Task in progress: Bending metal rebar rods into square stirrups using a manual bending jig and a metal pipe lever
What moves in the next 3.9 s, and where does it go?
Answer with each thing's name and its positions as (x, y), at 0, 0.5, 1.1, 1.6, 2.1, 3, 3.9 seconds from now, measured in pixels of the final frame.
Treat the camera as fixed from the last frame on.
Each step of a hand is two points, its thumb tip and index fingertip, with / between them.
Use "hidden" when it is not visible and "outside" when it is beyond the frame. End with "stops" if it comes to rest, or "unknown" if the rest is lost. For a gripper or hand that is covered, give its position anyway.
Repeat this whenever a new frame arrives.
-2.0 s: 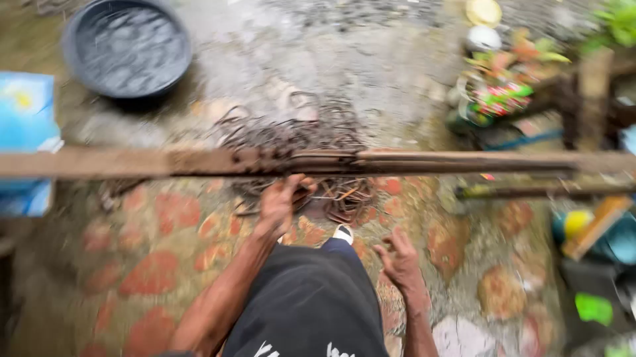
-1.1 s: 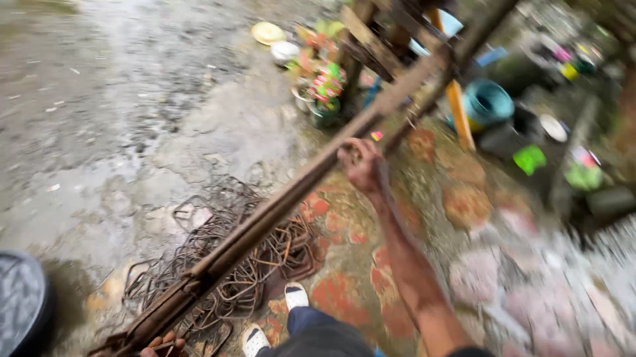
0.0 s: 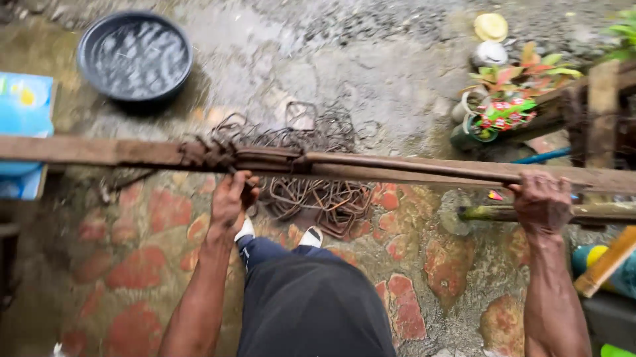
left hand: (241, 173)/(248, 175) (241, 173)/(248, 175) (241, 173)/(249, 177) (242, 173)/(251, 177) (235, 178)/(245, 190) (226, 148)/(241, 147) (239, 193)/(241, 151)
right hand: (506, 181)/(522, 179) (501, 187)/(526, 179) (506, 191)/(523, 200) (509, 187)/(514, 187) (514, 188)/(517, 191) (501, 188)/(514, 191) (508, 191)/(516, 182)

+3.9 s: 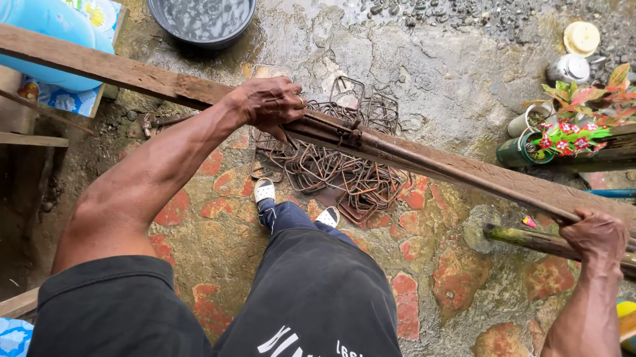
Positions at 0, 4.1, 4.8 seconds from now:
long rusty metal pipe lever: (492, 186) (464, 277) (332, 316)
bent rusty rebar rod: (290, 119) (317, 121) (362, 125)
left hand: (283, 150)/(293, 108) (304, 150)/(310, 116) (357, 125)/(350, 112)
right hand: (561, 215)/(573, 208) outside outside

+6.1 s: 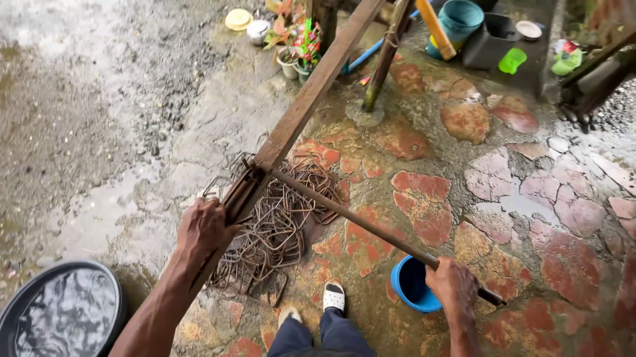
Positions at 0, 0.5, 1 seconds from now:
long rusty metal pipe lever: (386, 236) (388, 246) (382, 262)
left hand: (245, 227)/(220, 216) (242, 224)/(221, 214) (254, 218)/(233, 205)
right hand: (426, 264)/(436, 270) (425, 278)/(436, 288) (411, 303)/(422, 305)

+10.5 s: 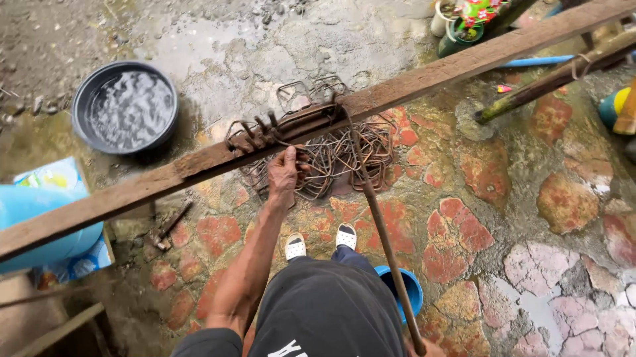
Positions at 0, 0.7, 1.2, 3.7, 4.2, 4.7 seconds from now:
long rusty metal pipe lever: (390, 258) (429, 287) (435, 270) hidden hidden (455, 73)
bent rusty rebar rod: (281, 134) (282, 125) (292, 119) (273, 125) (252, 139) (268, 142)
left hand: (293, 148)/(303, 148) (274, 142)/(284, 141) (218, 113)/(275, 113) (278, 145)/(289, 140) (259, 159)/(269, 155) (276, 159)/(287, 159)
right hand: (401, 335)/(407, 346) (420, 299)/(430, 304) (450, 344)/(460, 336) unknown

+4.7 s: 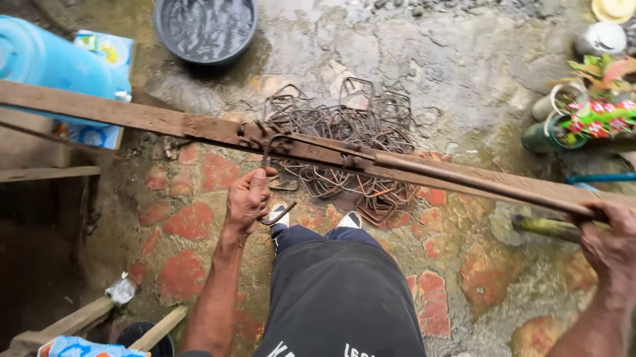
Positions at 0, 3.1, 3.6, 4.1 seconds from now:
long rusty metal pipe lever: (502, 188) (551, 182) (526, 173) (536, 174)
right hand: (572, 211)/(580, 206) (575, 205)/(624, 179) (566, 192)/(599, 181) (582, 200)/(613, 190)

